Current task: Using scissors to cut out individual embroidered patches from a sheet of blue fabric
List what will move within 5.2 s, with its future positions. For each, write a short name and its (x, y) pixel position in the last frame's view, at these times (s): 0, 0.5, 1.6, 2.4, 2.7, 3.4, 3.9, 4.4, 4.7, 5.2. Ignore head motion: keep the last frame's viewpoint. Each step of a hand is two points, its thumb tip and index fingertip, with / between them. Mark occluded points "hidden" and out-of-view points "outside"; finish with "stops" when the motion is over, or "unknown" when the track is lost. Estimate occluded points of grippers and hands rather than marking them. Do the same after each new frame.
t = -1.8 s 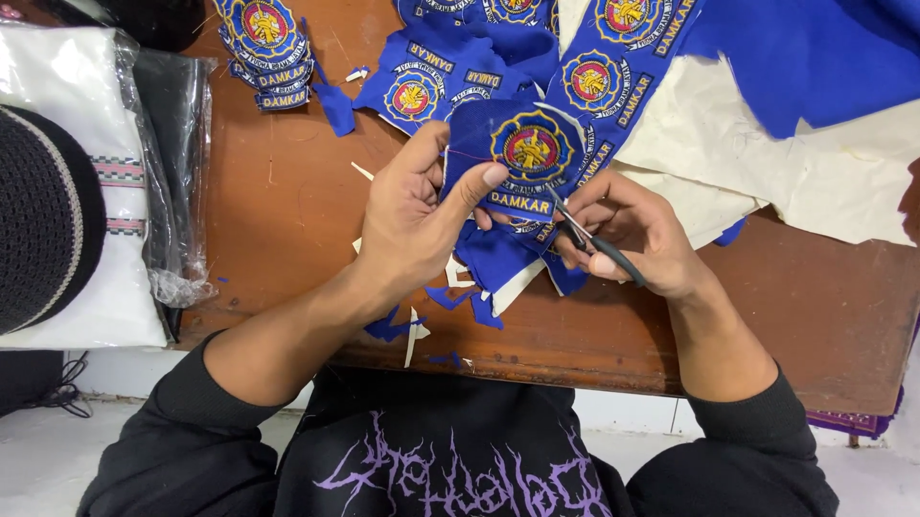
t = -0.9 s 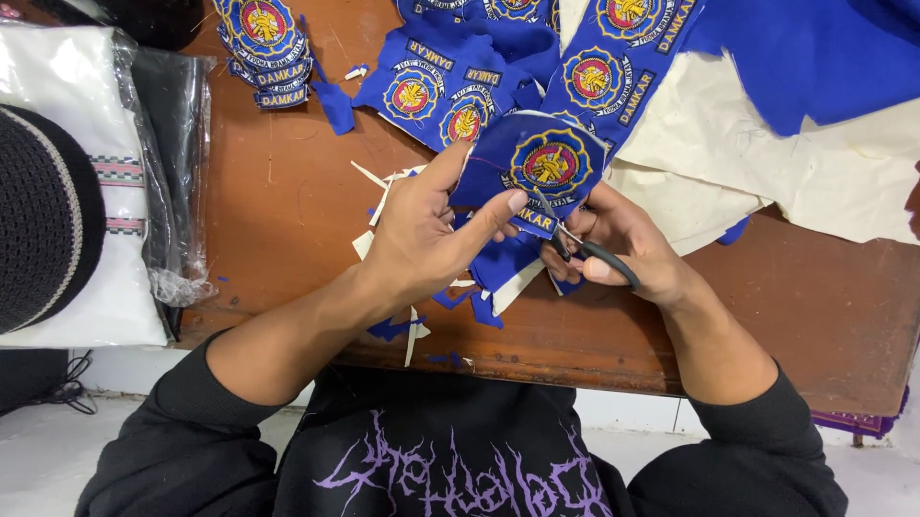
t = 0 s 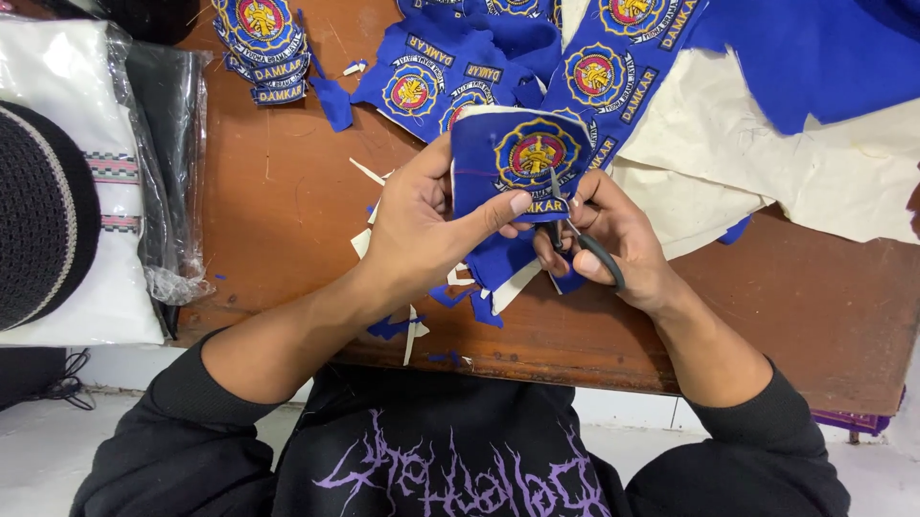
blue fabric piece with one embroidered DAMKAR patch: (519, 161) (504, 172) (496, 202) (491, 213) (491, 214) (497, 217) stops
black-handled scissors: (566, 227) (565, 230) (563, 235) (554, 239) (554, 239) (558, 243) (567, 242) (568, 245) stops
left hand: (524, 198)/(510, 148) (528, 205)/(531, 183) (525, 220)/(529, 183) (523, 212)/(520, 191) (517, 210)/(515, 196) (520, 215)/(519, 209) (522, 205)/(524, 218) (523, 215)/(528, 233) (521, 214)/(530, 224) (509, 204)/(516, 213)
right hand: (577, 263)/(576, 221) (577, 269)/(546, 214) (581, 271)/(543, 232) (569, 272)/(541, 241) stops

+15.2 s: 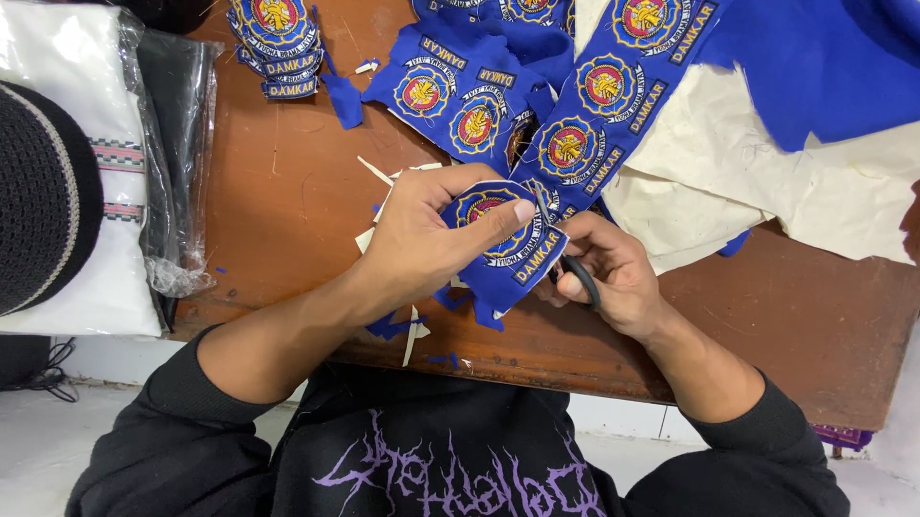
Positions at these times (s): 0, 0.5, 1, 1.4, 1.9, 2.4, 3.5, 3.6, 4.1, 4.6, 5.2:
blue fabric piece with one embroidered DAMKAR patch: (493, 234) (492, 233) (492, 236) (493, 236) (495, 243) (495, 241) (501, 238) (500, 238) (519, 237) (521, 273) (516, 278)
black-handled scissors: (562, 256) (562, 254) (563, 254) (561, 255) (565, 259) (565, 257) (571, 218) (576, 209) (606, 175) (578, 211) (582, 207)
left hand: (514, 205)/(521, 203) (516, 203)/(523, 202) (519, 207)/(529, 208) (515, 206)/(525, 208) (521, 214)/(531, 215) (521, 211)/(530, 212) (523, 211)/(532, 212) (520, 211)/(530, 210) (538, 211)/(559, 188) (542, 270)/(558, 193) (540, 293)/(560, 196)
right hand: (557, 283)/(545, 249) (559, 281)/(547, 250) (556, 281)/(543, 247) (556, 280)/(544, 249) (556, 283)/(539, 245) (554, 281)/(540, 246) (564, 251)/(555, 212) (572, 241)/(575, 203) (604, 202)/(612, 192) (550, 248)/(586, 188) (541, 250)/(576, 188)

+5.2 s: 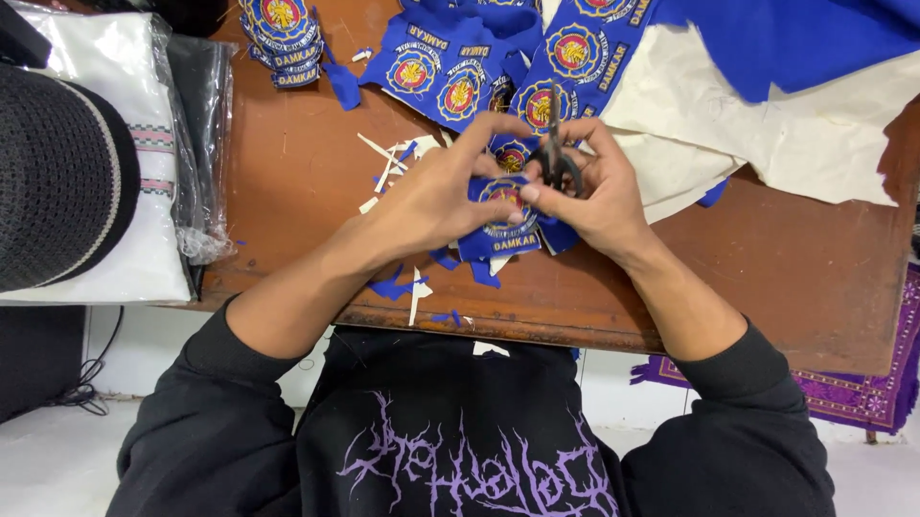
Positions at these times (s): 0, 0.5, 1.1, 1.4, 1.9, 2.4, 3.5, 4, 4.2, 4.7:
blue fabric piece with one embroidered DAMKAR patch: (500, 215) (505, 153) (511, 152) (523, 133) (548, 114) (543, 111) (539, 121) (531, 127) stops
black-handled scissors: (555, 149) (588, 121) (584, 127) (601, 117) (606, 117) (603, 119) (605, 126) stops
left hand: (520, 220)/(528, 130) (494, 124)/(483, 94) (510, 136)/(499, 136) (535, 168)/(523, 142) (518, 139)/(509, 133) (532, 178)/(523, 134) (514, 150)/(510, 135) (537, 162)/(524, 122) (527, 150)/(515, 123) (525, 159)/(516, 118)
right hand: (522, 192)/(548, 134) (548, 161)/(582, 124) (543, 159)/(578, 127) (555, 146)/(595, 117) (555, 152)/(599, 118) (554, 151)/(593, 112) (558, 155)/(595, 116) (555, 157)/(590, 119) stops

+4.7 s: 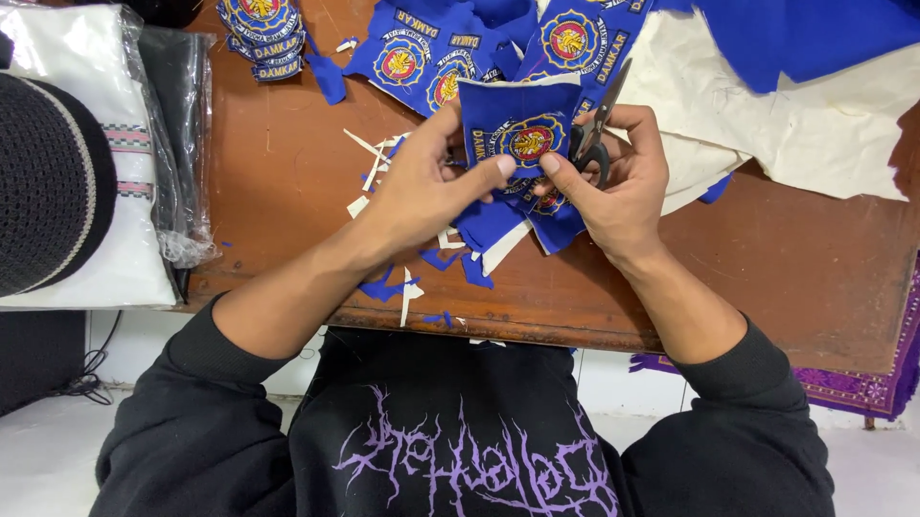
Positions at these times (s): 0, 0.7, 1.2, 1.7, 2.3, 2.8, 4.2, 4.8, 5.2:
blue fabric piece with one embroidered DAMKAR patch: (517, 129) (535, 122) (482, 46) (469, 39) (499, 59) (519, 82) (526, 90) (518, 79) (513, 82)
black-handled scissors: (595, 129) (594, 145) (574, 124) (517, 190) (519, 183) (523, 178) stops
left hand: (515, 163)/(507, 118) (501, 149)/(501, 131) (454, 95)/(451, 100) (446, 91)/(440, 93) (464, 111)/(458, 100) (479, 128)/(460, 124) (490, 143)/(472, 143) (489, 135)/(473, 148) (489, 137)/(492, 149)
right hand: (546, 158)/(582, 121) (544, 161)/(584, 114) (564, 155)/(563, 95) (511, 235)/(508, 160) (518, 217)/(515, 178) (521, 216)/(523, 177) (529, 214)/(518, 172) (529, 214)/(520, 176) (546, 210)/(522, 187)

